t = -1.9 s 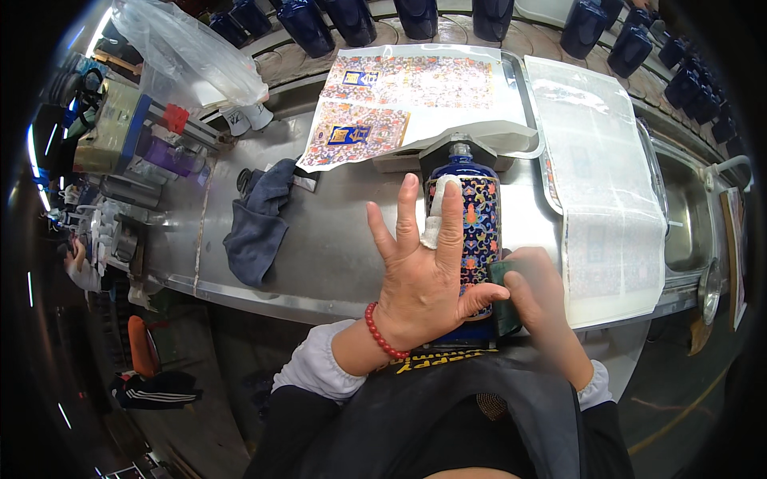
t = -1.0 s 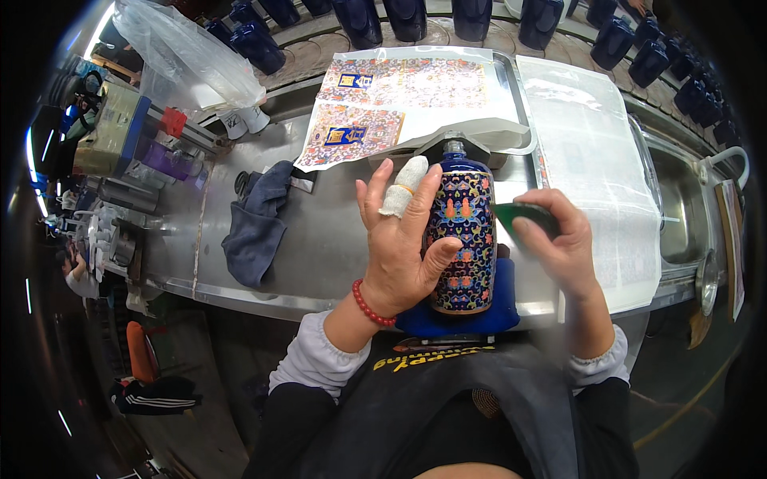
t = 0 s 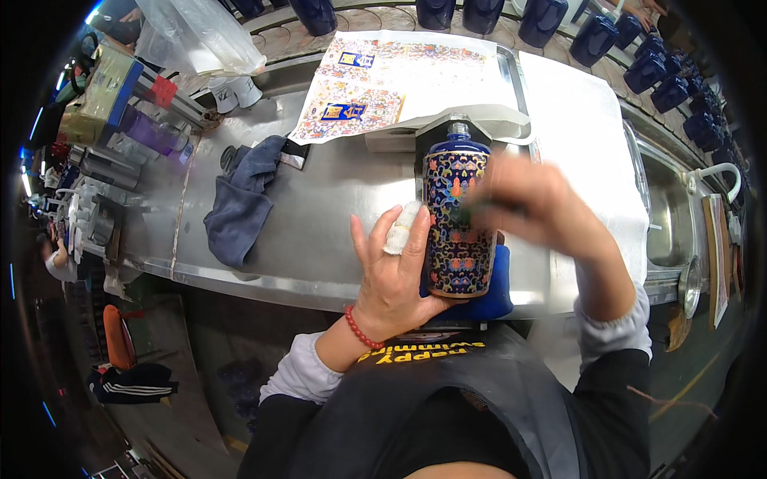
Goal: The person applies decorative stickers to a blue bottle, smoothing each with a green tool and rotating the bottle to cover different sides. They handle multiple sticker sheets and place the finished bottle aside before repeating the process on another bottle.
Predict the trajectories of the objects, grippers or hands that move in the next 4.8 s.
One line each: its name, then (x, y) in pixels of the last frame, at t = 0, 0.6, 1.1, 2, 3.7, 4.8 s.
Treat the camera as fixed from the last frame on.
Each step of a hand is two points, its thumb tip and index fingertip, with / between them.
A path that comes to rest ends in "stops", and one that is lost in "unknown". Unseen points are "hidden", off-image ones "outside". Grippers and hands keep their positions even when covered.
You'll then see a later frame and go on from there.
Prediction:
green squeegee: (477, 212) (517, 236) (479, 308) (485, 307) (455, 243) (512, 270)
left hand: (463, 292)/(425, 212) (467, 296)/(425, 206) (470, 291)/(436, 200) (466, 287)/(440, 214) (464, 291)/(433, 216) (460, 292)/(413, 210)
right hand: (476, 214)/(478, 199) (514, 243)/(513, 226) (496, 284)/(483, 271) (491, 291)/(489, 276) (489, 236)/(485, 232) (503, 287)/(502, 276)

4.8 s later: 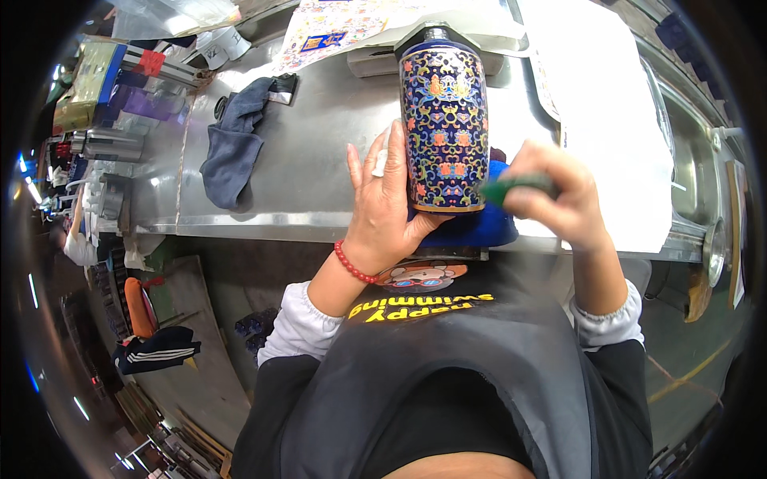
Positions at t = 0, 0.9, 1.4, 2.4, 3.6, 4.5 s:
blue bottle with floral decals: (445, 123) (446, 127) (448, 120) (448, 120) (442, 124) (364, 233)
green squeegee: (513, 189) (483, 77) (508, 111) (537, 130) hidden hidden
left hand: (456, 216)/(395, 125) (460, 218)/(406, 129) (480, 202)/(429, 66) (416, 160)/(399, 75) (391, 31)/(431, 53) (234, 186)/(258, 147)
right hand: (504, 209)/(502, 196) (479, 109)/(479, 95) (505, 83)/(503, 86) (533, 145)/(532, 111) (468, 206)/(510, 134) (438, 263)/(476, 216)

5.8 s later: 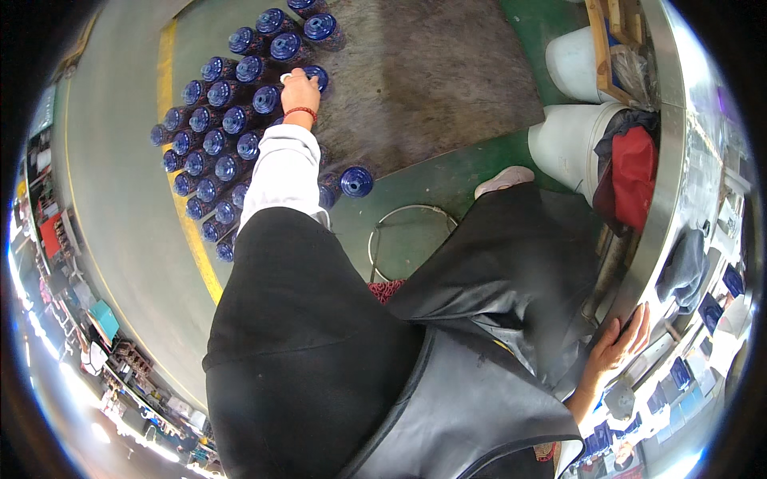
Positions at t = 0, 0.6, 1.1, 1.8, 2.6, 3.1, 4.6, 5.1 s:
glossy blue bottle: hidden hidden (693, 371) (663, 415) (598, 428) (594, 443) stops
white cover sheet: (561, 413) (561, 413) (561, 413) (561, 413) (561, 413) (535, 410) (544, 408) (583, 398)
left hand: (317, 77)/(300, 76) (327, 69)/(304, 64) (545, 257)/(559, 238) (634, 407)/(650, 403) (614, 424)/(612, 407) (528, 443)/(532, 443) (545, 431)/(546, 430) (563, 425)/(568, 419)
right hand: (623, 319)/(644, 304) (606, 314)/(636, 293) (677, 394)/(682, 390) (667, 426)/(664, 428) (597, 428)/(606, 414) (503, 443)/(510, 445) (502, 443)/(513, 446) (495, 448)/(503, 452)

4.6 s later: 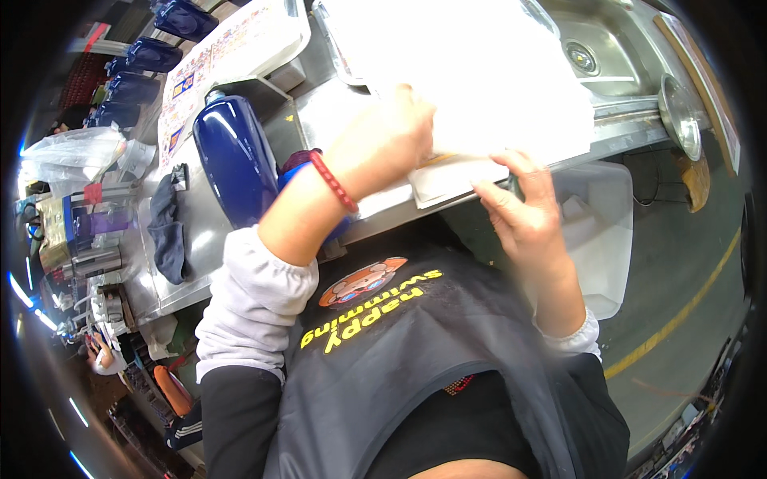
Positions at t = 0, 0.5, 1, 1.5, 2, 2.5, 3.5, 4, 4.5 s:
green squeegee: hidden hidden hidden hidden (553, 116) (633, 295) hidden hidden hidden
white cover sheet: (467, 72) (423, 3) outside outside outside (664, 270) hidden hidden hidden
left hand: (417, 123)/(414, 120) (436, 38)/(427, 33) outside outside outside (591, 298)/(610, 288) (233, 227)/(225, 203) (244, 225)/(242, 204) (241, 216)/(241, 197)
right hand: (493, 201)/(480, 181) (529, 194)/(528, 174) (543, 165)/(540, 144) (533, 124)/(526, 100) (588, 93)/(563, 41) (656, 286)/(646, 263) outside outside outside

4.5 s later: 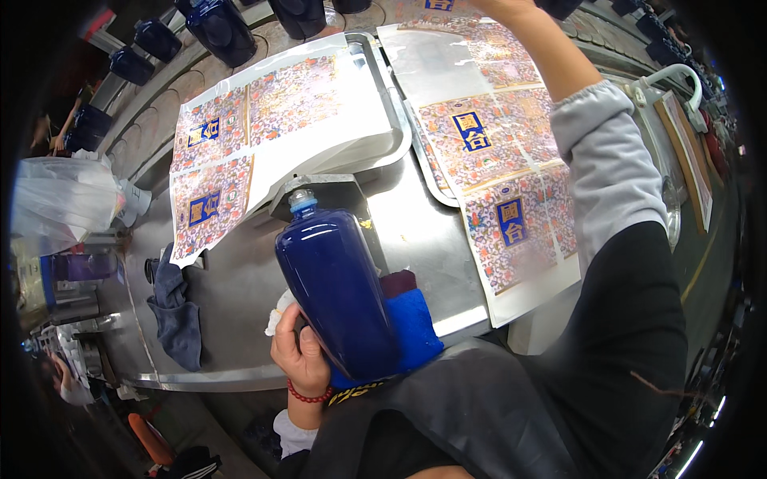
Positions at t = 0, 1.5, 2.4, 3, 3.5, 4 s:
glossy blue bottle: (337, 287) (330, 285) (337, 277) (346, 275) (335, 298) (335, 298)
floral decal with blue and gold label: (439, 7) (617, 124) (596, 159) (608, 105) outside (305, 375)
left hand: (307, 327)/(297, 300) (347, 369)/(275, 301) (372, 346)/(297, 304) (385, 346)/(301, 297) (303, 414)/(241, 268) (272, 269)/(291, 267)
right hand: outside (619, 94)/(627, 97) (594, 153)/(605, 156) (615, 69)/(625, 73) (474, 313)/(502, 250) (352, 248)/(379, 229)

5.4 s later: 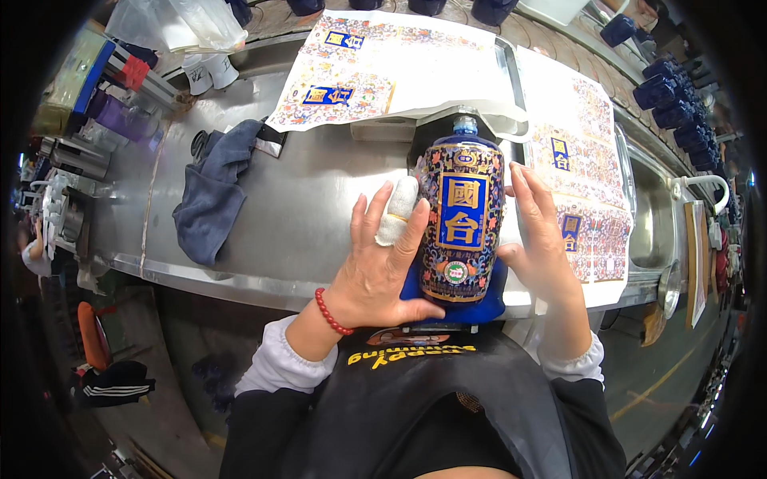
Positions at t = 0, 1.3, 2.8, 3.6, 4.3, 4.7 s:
left hand: (443, 303)/(427, 192) (454, 266)/(425, 159) (438, 290)/(429, 166) (446, 272)/(428, 156) (435, 291)/(436, 158) unknown
right hand: (487, 249)/(508, 170) (490, 253)/(496, 166) (482, 293)/(500, 169) (482, 285)/(498, 159) (482, 297)/(499, 164) unknown

